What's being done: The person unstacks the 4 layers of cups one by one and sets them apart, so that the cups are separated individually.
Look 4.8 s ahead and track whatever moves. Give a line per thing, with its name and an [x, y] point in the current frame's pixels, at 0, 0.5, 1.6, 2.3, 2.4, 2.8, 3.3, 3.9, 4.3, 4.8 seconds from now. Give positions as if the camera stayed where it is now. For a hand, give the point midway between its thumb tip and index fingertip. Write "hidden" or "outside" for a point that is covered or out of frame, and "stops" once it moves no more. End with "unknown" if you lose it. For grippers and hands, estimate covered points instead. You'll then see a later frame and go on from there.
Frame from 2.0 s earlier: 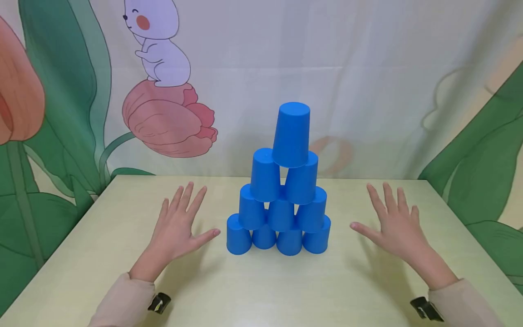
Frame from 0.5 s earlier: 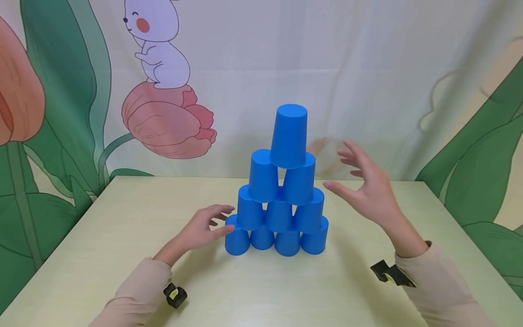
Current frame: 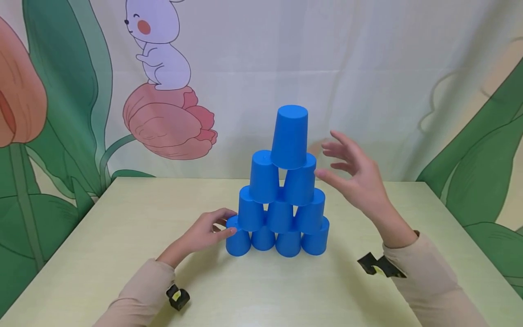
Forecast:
blue plastic cup: [290, 137] [290, 137] [289, 136] [317, 135] [321, 135] [336, 142] [351, 155] [359, 169] [360, 179] [362, 188]
right hand: [318, 151] [310, 136] [286, 135] [311, 135] [316, 136] [329, 142] [343, 154] [351, 166] [353, 175] [355, 182]

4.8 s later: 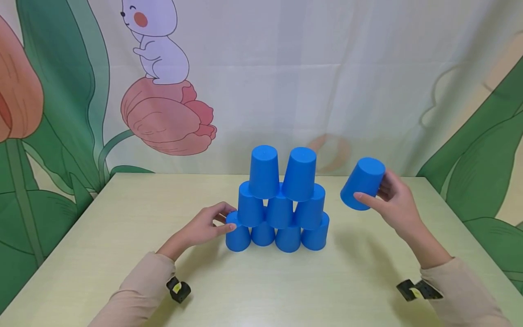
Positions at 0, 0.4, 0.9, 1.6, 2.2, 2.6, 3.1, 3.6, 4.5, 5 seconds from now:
blue plastic cup: [363, 183] [364, 189] [363, 196] [360, 204] [357, 210] [357, 214] [355, 216] stops
right hand: [355, 178] [358, 184] [358, 191] [352, 196] [349, 202] [349, 205] [347, 207] [347, 210] [363, 198] [362, 195]

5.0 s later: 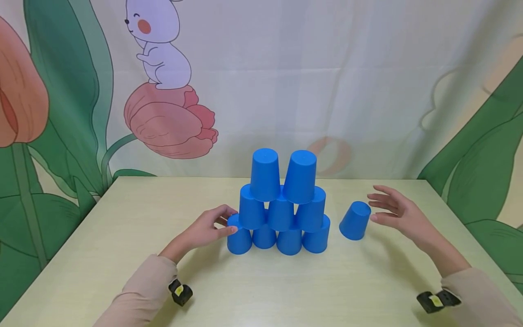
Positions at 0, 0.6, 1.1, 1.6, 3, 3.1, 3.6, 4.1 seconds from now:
blue plastic cup: [300, 177] [300, 177] [300, 177] [300, 177] [299, 177] [299, 177] [301, 178] [312, 178]
right hand: [362, 197] [354, 188] [346, 184] [336, 177] [303, 168] [302, 168] [301, 171] [310, 173]

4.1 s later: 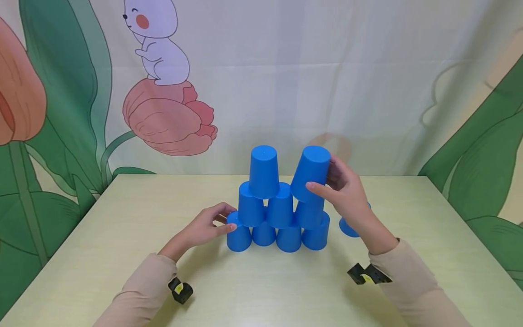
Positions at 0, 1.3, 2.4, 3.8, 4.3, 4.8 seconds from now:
blue plastic cup: [311, 174] [349, 178] [383, 182] [397, 193] [395, 199] [390, 206]
right hand: [310, 167] [344, 170] [376, 173] [390, 185] [387, 189] [383, 195]

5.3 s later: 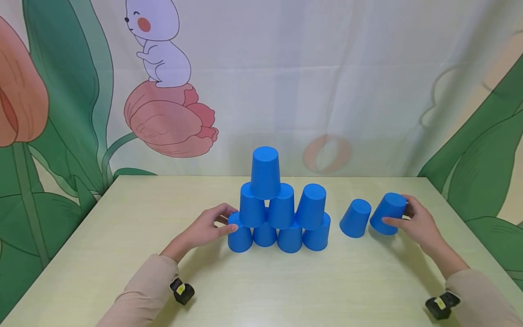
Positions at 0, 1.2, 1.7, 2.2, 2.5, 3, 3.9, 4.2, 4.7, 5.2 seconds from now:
blue plastic cup: [388, 213] [381, 221] stops
right hand: [379, 201] [376, 207] [385, 199] [381, 193] [372, 192] [356, 189] [330, 184] [323, 178] [312, 166] [297, 161]

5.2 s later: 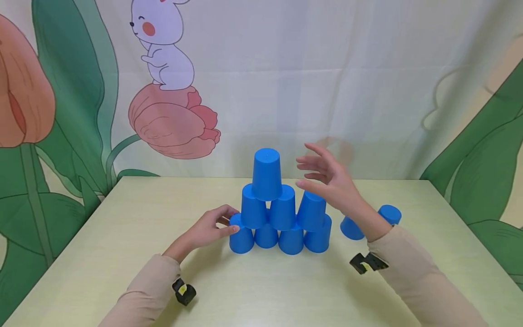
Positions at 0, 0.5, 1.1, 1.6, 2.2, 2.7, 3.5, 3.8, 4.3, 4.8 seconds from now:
blue plastic cup: [267, 174] [267, 174] [267, 174] [267, 174] [275, 174] [288, 175] [312, 177] [318, 179] [334, 183] [351, 187]
right hand: [298, 163] [282, 161] [270, 166] [268, 167] [276, 167] [289, 168] [310, 170] [318, 172] [333, 175] [348, 178]

